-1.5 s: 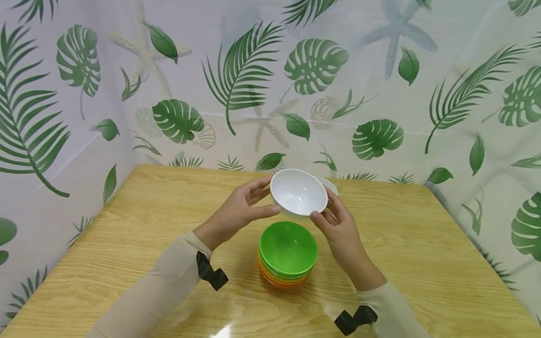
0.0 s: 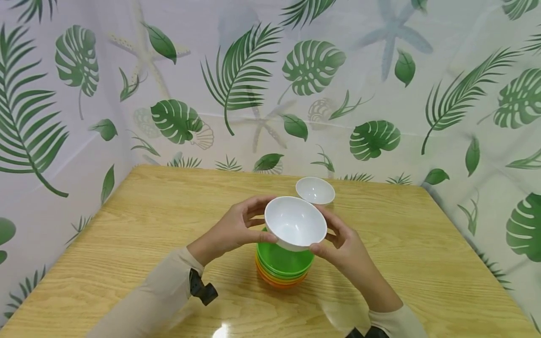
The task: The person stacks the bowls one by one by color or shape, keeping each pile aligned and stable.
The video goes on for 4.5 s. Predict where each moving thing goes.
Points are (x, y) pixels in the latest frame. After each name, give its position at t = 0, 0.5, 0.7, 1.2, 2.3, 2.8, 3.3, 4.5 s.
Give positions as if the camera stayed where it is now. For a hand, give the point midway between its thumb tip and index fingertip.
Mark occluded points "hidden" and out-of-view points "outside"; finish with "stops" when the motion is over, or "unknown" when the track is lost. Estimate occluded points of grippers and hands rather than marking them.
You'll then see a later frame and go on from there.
white plastic bowl: (296, 223) (290, 235) (288, 237) (287, 245) stops
left hand: (285, 211) (283, 223) (281, 225) (280, 232) (281, 231) (280, 226) (274, 207) (278, 191)
right hand: (316, 219) (311, 230) (309, 233) (307, 239) (308, 239) (316, 230) (333, 209) (332, 198)

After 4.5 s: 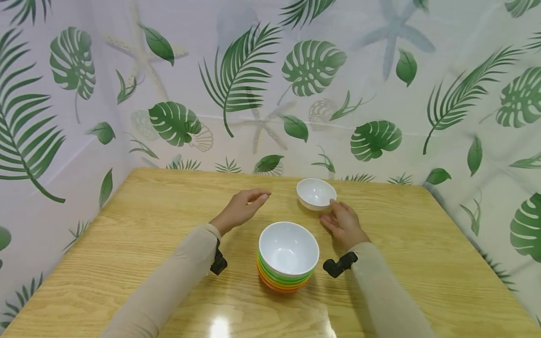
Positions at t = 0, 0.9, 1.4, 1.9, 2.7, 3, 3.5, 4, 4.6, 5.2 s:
white plastic bowl: (316, 194) (317, 195) (315, 195) (307, 195) (283, 205) (281, 206) (277, 205) (283, 199) (288, 199) (292, 201)
left hand: (279, 193) (278, 197) (277, 195) (275, 192) (274, 184) (275, 184) (269, 188) (272, 181) (281, 191) (282, 191)
right hand: (333, 199) (332, 199) (330, 201) (324, 201) (306, 205) (304, 205) (303, 205) (308, 199) (312, 197) (314, 197)

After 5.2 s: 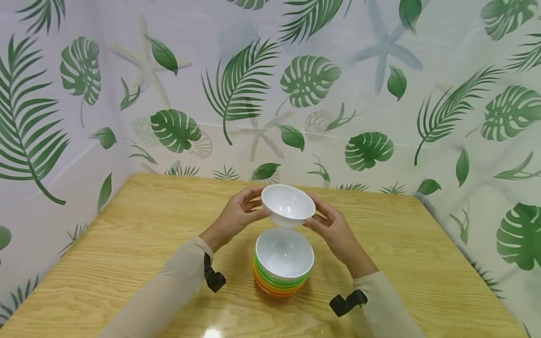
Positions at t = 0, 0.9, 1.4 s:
white plastic bowl: (288, 206) (289, 224) (287, 239)
left hand: (279, 196) (280, 212) (277, 226)
right hand: (310, 202) (311, 220) (307, 232)

